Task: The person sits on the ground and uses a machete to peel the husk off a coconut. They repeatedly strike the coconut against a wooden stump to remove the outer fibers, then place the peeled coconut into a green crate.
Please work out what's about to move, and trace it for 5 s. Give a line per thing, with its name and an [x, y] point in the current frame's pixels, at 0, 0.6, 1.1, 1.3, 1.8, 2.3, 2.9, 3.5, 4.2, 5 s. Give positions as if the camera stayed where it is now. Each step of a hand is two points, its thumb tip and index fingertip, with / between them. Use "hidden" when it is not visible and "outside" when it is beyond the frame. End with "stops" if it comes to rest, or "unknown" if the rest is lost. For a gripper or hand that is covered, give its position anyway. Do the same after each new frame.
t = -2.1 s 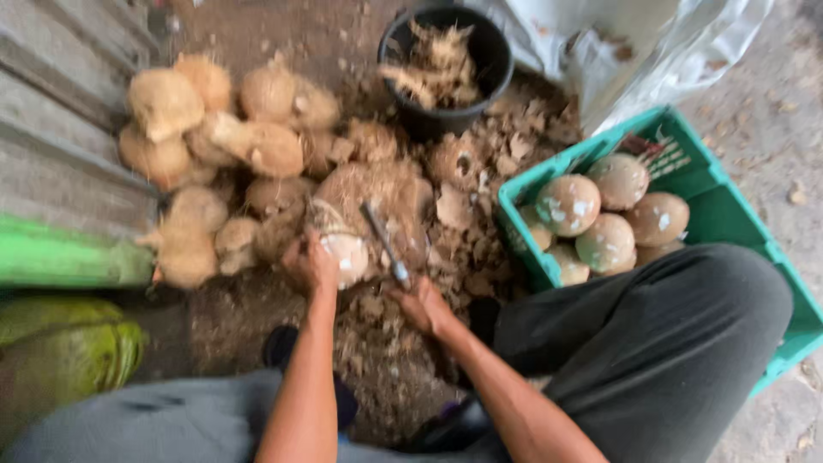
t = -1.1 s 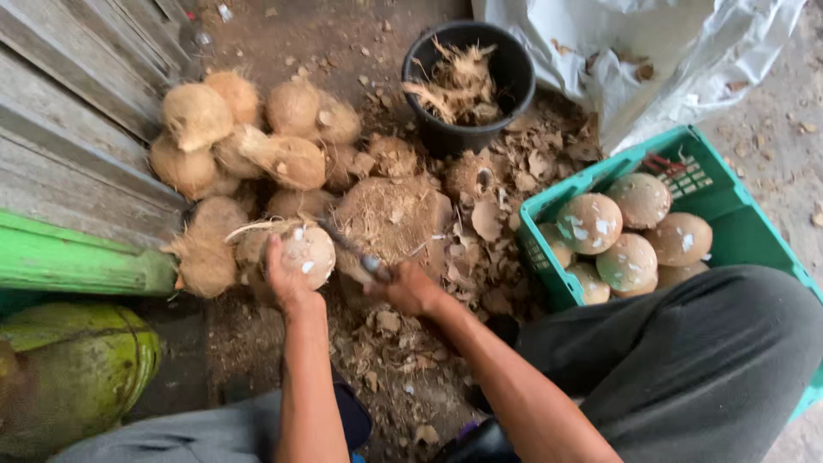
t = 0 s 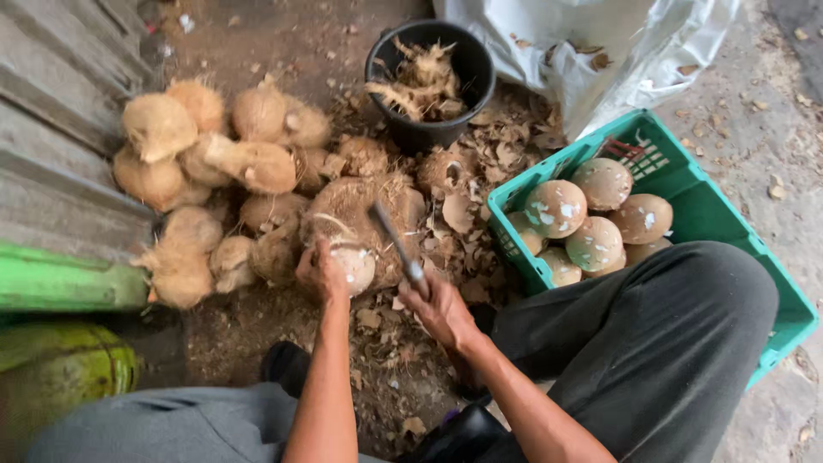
machete: [400, 250] [388, 259] [385, 265] [383, 262] [390, 251] [391, 239] [389, 246] [374, 257] [381, 250] [391, 243]
left hand: [319, 232]/[330, 247] [317, 241]/[325, 246] [320, 239]/[328, 252] [334, 233]/[304, 248] [332, 249]/[308, 253] [317, 238]/[329, 248] [320, 243]/[328, 250] [327, 241]/[331, 249] [324, 238]/[321, 239] [339, 241]/[318, 242]
right hand: [400, 291]/[413, 296] [395, 284]/[391, 304] [391, 298]/[397, 303] [391, 301]/[410, 314] [390, 291]/[412, 307] [392, 291]/[406, 303] [389, 292]/[396, 302] [391, 297]/[402, 306] [387, 285]/[399, 296] [395, 290]/[395, 293]

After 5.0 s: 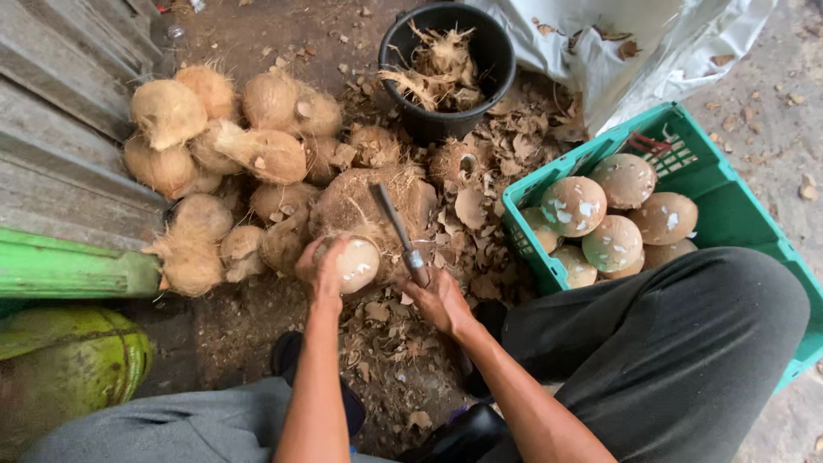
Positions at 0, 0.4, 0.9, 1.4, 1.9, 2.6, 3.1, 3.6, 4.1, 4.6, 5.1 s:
machete: [401, 235] [402, 239] [400, 242] [421, 230] [400, 254] [436, 222] [398, 257] [399, 244] [401, 229] [392, 250] [394, 257]
left hand: [349, 233]/[328, 232] [327, 227]/[338, 245] [326, 227]/[341, 239] [337, 231]/[341, 250] [337, 231]/[350, 239] [337, 230]/[340, 243] [363, 243]/[323, 219] [331, 225]/[332, 228] [328, 232]/[334, 240] [333, 229]/[335, 232] [335, 232]/[338, 234]
right hand: [405, 284]/[404, 286] [402, 289]/[411, 303] [401, 286]/[418, 299] [408, 288]/[421, 304] [404, 297]/[420, 306] [420, 281]/[434, 297] [400, 300]/[409, 302] [402, 289]/[409, 276] [402, 282]/[406, 295] [394, 294]/[404, 303] [399, 296]/[407, 301]

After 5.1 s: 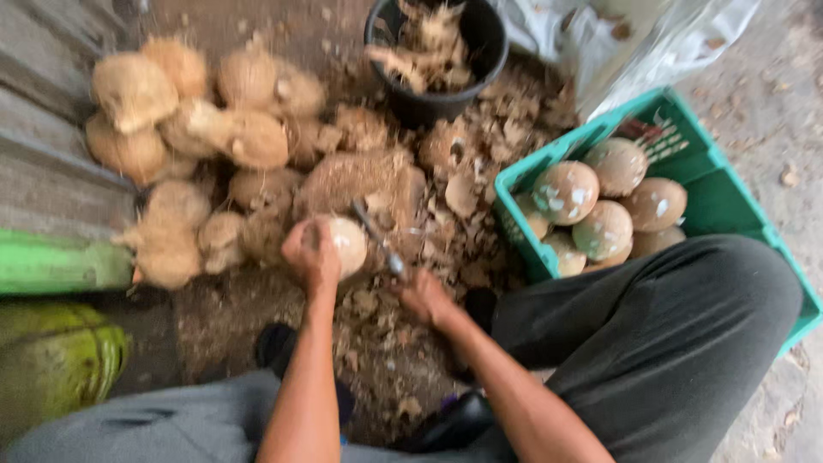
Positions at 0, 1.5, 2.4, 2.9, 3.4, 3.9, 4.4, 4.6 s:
machete: [382, 243] [383, 240] [381, 238] [383, 245] [390, 230] [378, 232] [386, 219] [384, 244]
right hand: [387, 283]/[396, 287] [380, 279]/[381, 276] [384, 284]/[391, 290] [387, 284]/[390, 284] [389, 272]/[394, 284] [382, 282]/[393, 293] [387, 279]/[396, 288] [382, 278]/[391, 281]

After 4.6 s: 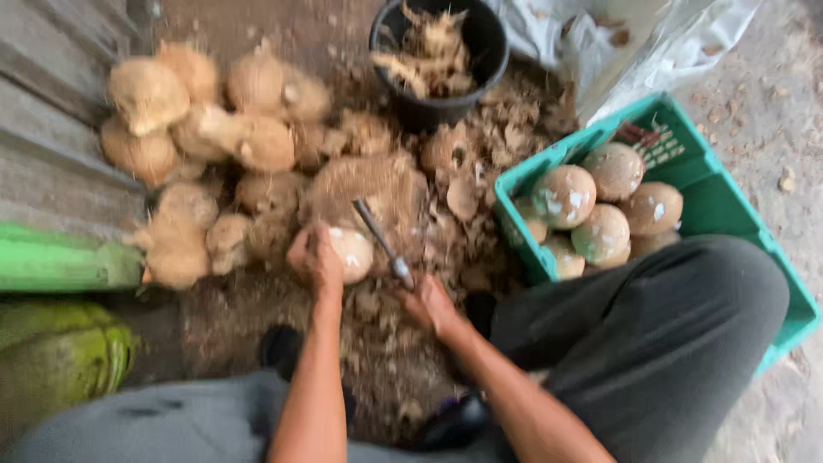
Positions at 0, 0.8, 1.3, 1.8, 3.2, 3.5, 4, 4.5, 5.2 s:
machete: [387, 247] [370, 259] [368, 253] [385, 250] [395, 233] [388, 233] [381, 249] [397, 230] [380, 248]
left hand: [319, 228]/[324, 229] [312, 230]/[309, 242] [311, 229]/[312, 242] [313, 232]/[311, 241] [330, 209]/[341, 227] [324, 212]/[337, 234] [324, 215]/[329, 221] [323, 212]/[337, 230] [326, 207]/[332, 217]
right hand: [385, 281]/[394, 284] [372, 299]/[390, 309] [367, 296]/[387, 309] [375, 286]/[385, 300] [394, 271]/[404, 279] [395, 278]/[397, 289] [391, 289]/[391, 301] [397, 280]/[398, 286] [389, 283]/[395, 293]

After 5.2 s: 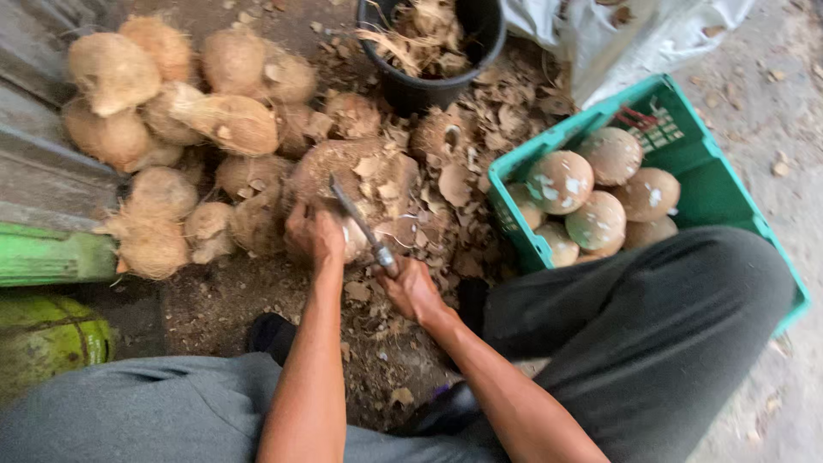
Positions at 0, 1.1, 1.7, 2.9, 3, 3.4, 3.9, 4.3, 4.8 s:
partly shelled coconut: [337, 235] [332, 236] [329, 236] [328, 245] [320, 248] [304, 256] [319, 248] stops
left hand: [313, 194]/[320, 204] [324, 202]/[324, 208] [315, 205]/[312, 209] [315, 217]/[312, 217] [306, 225]/[301, 223] [286, 231]/[284, 238] [294, 213]/[307, 223] [298, 206]/[310, 217] [303, 212]/[311, 217]

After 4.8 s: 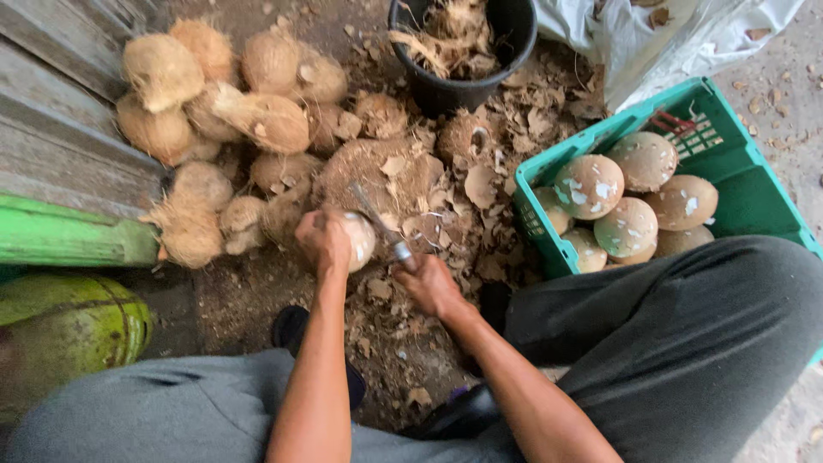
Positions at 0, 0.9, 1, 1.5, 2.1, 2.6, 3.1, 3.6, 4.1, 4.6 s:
machete: [387, 233] [383, 240] [378, 238] [399, 216] [399, 221] [381, 245] [388, 230] [398, 235] [392, 238] [390, 241]
left hand: [330, 208]/[337, 214] [336, 207]/[333, 211] [335, 213]/[329, 225] [338, 207]/[334, 214] [333, 211]/[345, 221] [330, 219]/[333, 235] [330, 207]/[336, 212] [335, 210]/[341, 215] [332, 211]/[342, 212] [344, 211]/[348, 212]

